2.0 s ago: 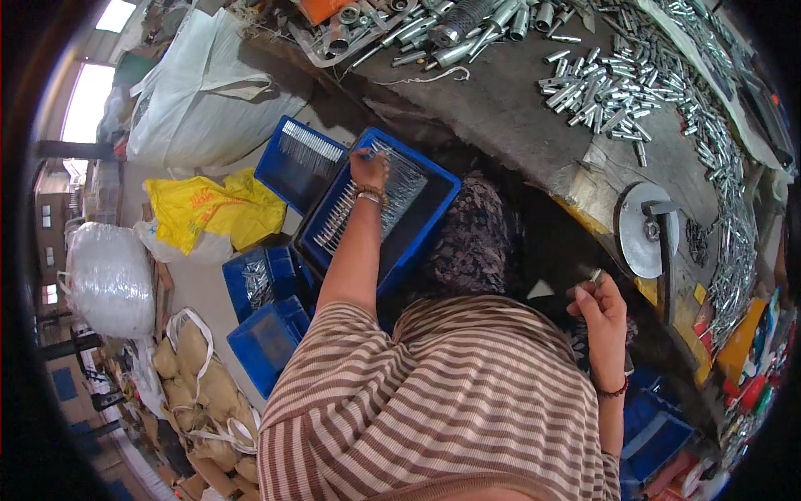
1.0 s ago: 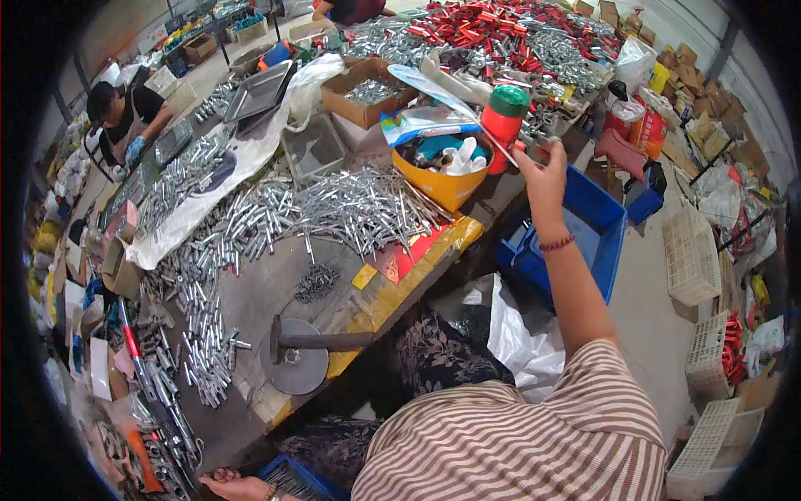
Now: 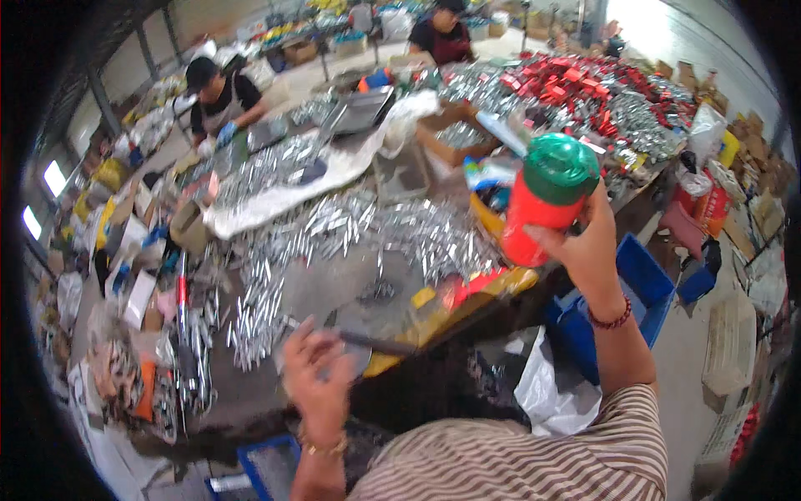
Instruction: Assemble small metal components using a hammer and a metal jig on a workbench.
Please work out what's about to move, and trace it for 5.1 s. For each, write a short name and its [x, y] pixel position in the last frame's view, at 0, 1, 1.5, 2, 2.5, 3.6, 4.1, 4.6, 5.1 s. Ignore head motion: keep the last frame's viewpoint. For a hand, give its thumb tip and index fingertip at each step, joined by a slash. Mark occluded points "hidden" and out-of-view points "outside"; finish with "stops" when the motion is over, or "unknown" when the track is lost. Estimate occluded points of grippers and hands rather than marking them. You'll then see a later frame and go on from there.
red thermos bottle: [536, 225] [333, 453] [328, 433] [317, 451] [351, 426] [260, 467] hidden hidden hidden
green thermos lid with straw: [559, 169] [286, 427] [326, 414] [268, 431] [284, 389] hidden hidden hidden hidden
left hand: [346, 357]/[316, 329] [387, 483]/[408, 412] [388, 456]/[356, 385] [377, 477]/[378, 404] [370, 467]/[369, 394] [279, 461]/[226, 436] unknown
right hand: [526, 227]/[564, 169] [391, 448]/[291, 329] [376, 449]/[319, 319] [360, 470]/[290, 353] [433, 419]/[309, 310] [406, 407]/[403, 383] [407, 400]/[406, 372] [405, 398]/[403, 368] [404, 396]/[403, 365]

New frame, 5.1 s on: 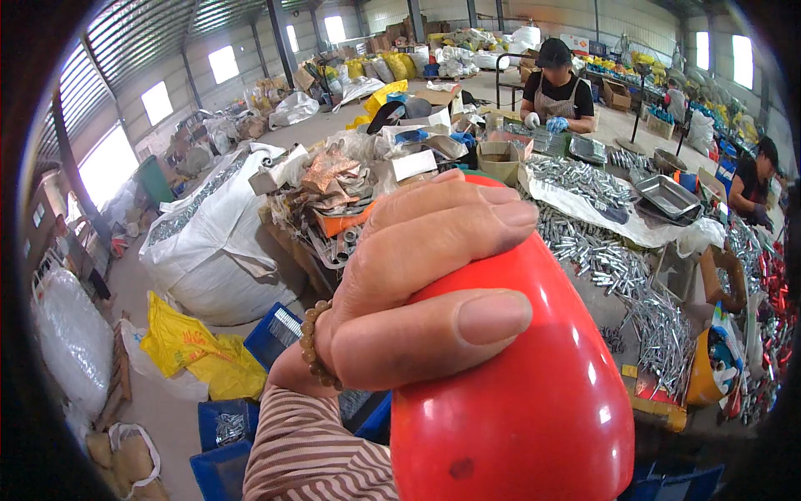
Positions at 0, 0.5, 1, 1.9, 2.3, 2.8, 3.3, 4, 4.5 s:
red thermos bottle: hidden hidden [511, 393] [484, 405] [407, 356] [424, 353] [409, 360] [442, 358] [500, 382]
right hand: [506, 427]/[532, 407] [506, 427]/[533, 407] [516, 427]/[538, 411] [532, 416]/[556, 402] [541, 414]/[566, 409] [541, 425]/[563, 414] [540, 429]/[563, 419] [526, 417]/[554, 406] [526, 414]/[555, 404]

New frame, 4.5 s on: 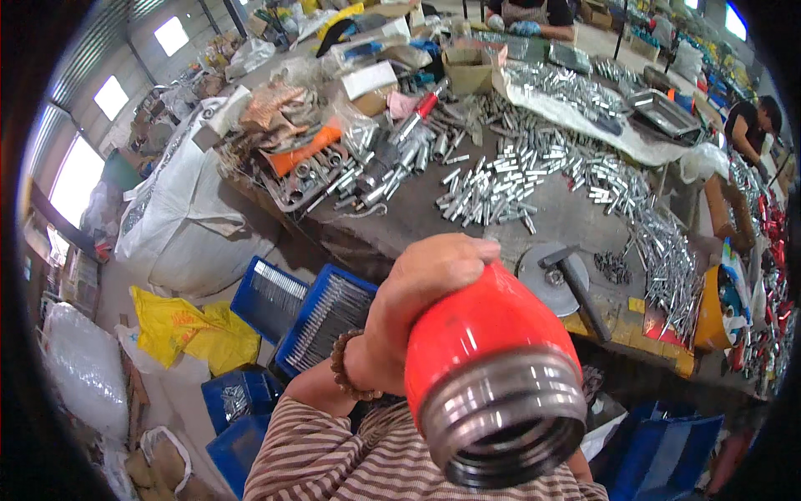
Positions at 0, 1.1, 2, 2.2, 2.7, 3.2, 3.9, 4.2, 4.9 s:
red thermos bottle: [488, 351] outside hidden hidden hidden hidden hidden hidden outside

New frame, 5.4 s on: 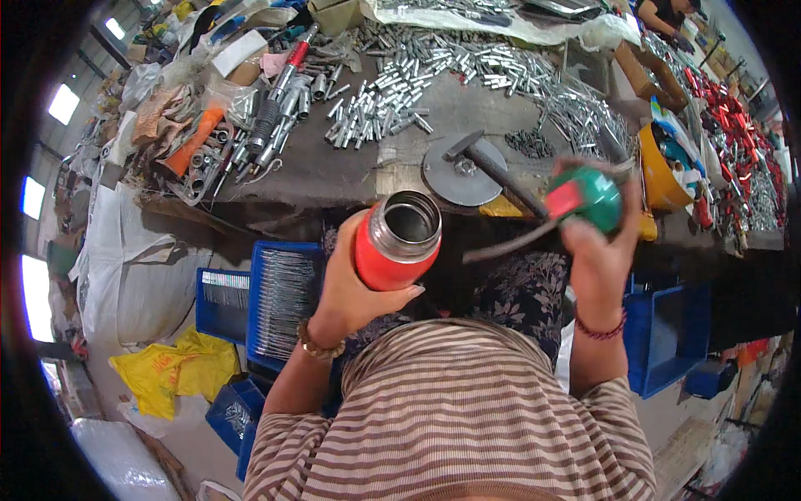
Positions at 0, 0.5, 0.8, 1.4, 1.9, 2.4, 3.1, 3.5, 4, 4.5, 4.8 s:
red thermos bottle: [396, 248] [439, 257] [442, 268] [440, 277] [455, 303] [453, 283] [443, 284] [459, 215] [520, 229] [654, 240] [593, 246]
green thermos lid with straw: [584, 200] [541, 169] [474, 223] [472, 194] [576, 211] [558, 146] [514, 90] [584, 98] [706, 194] [736, 225] [750, 248]
left hand: [418, 293]/[375, 206] [452, 299]/[426, 222] [466, 310]/[442, 223] [442, 319]/[466, 252] [407, 321]/[479, 289] [408, 306]/[486, 277] [417, 320]/[478, 263] [469, 254]/[431, 183] [467, 266]/[435, 194] unknown
right hand: [561, 222]/[592, 160] [511, 200]/[539, 117] [463, 255]/[478, 169] [463, 262]/[445, 186] [507, 299]/[451, 193] [522, 288]/[461, 173] [500, 287]/[449, 154] [441, 187]/[491, 129] [502, 243]/[546, 152] [574, 241]/[607, 177] [591, 266]/[641, 191]

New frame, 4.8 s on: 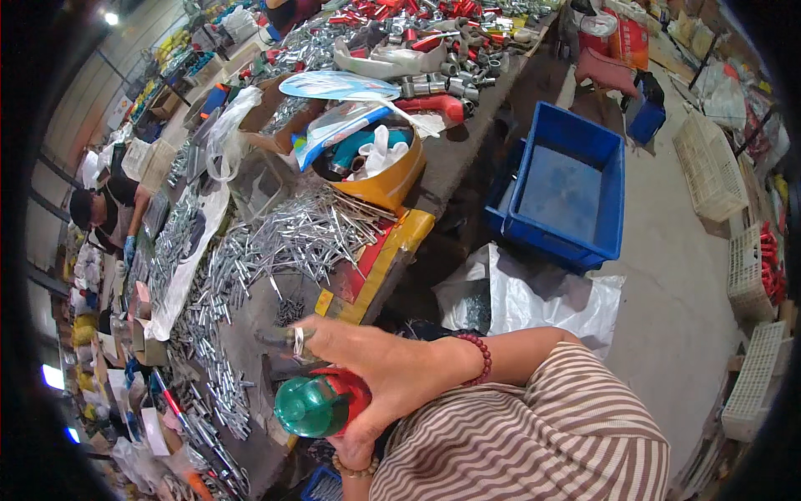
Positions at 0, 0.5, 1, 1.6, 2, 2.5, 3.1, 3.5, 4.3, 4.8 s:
red thermos bottle: [344, 396] [401, 327] [473, 134] [455, 112] [448, 100] [420, 125] stops
green thermos lid with straw: [309, 406] [381, 297] [486, 80] [454, 65] [447, 56] [410, 80] stops
short silver metal sleeve: hidden hidden hidden hidden hidden hidden hidden hidden [265, 400] [294, 403]
left hand: [371, 415]/[319, 382] [383, 382]/[310, 342] [331, 396]/[286, 375] [341, 411]/[302, 394] [332, 413]/[301, 397] [263, 435]/[241, 432] [261, 421]/[234, 425] [254, 426]/[237, 425] [266, 401]/[261, 393] [297, 409]/[289, 403]
right hand: [340, 435]/[299, 351] [387, 361]/[387, 272] [451, 128]/[491, 89] [449, 135]/[471, 115] [444, 128]/[475, 104] [339, 251]/[333, 235] [287, 259]/[277, 256] [306, 254]/[301, 251] [318, 379]/[310, 379] [317, 380]/[310, 381]

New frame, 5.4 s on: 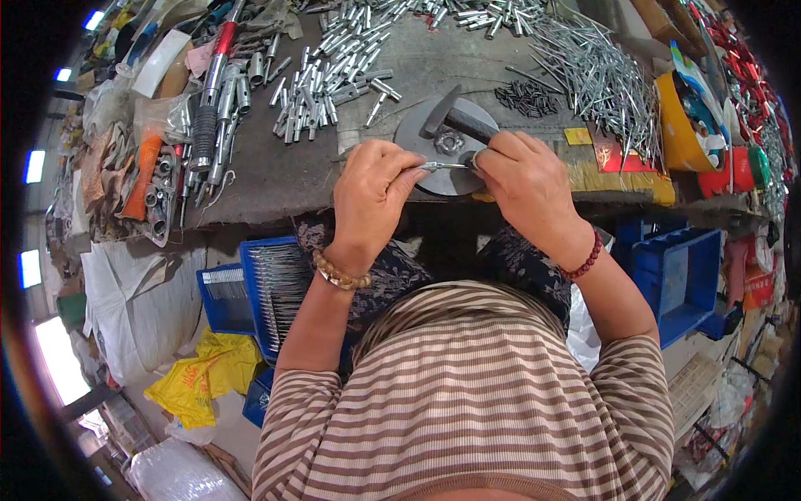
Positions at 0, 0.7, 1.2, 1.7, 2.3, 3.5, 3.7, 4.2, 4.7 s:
hammer with dark handle: [469, 125] [469, 125] [469, 125] [469, 125] [469, 125] [469, 125] [469, 125] [469, 125] [491, 149]
thin silver metal rod: [456, 167] [468, 169] [470, 170] [473, 167] [469, 167] hidden hidden [461, 166] [473, 167]
right hand: [487, 175]/[487, 168] [528, 149]/[534, 140] [553, 120]/[563, 111] [557, 118]/[567, 107] [553, 123]/[559, 112] [457, 166]/[461, 151] [459, 166]/[458, 155] [481, 159]/[473, 138] [523, 180]/[517, 160]

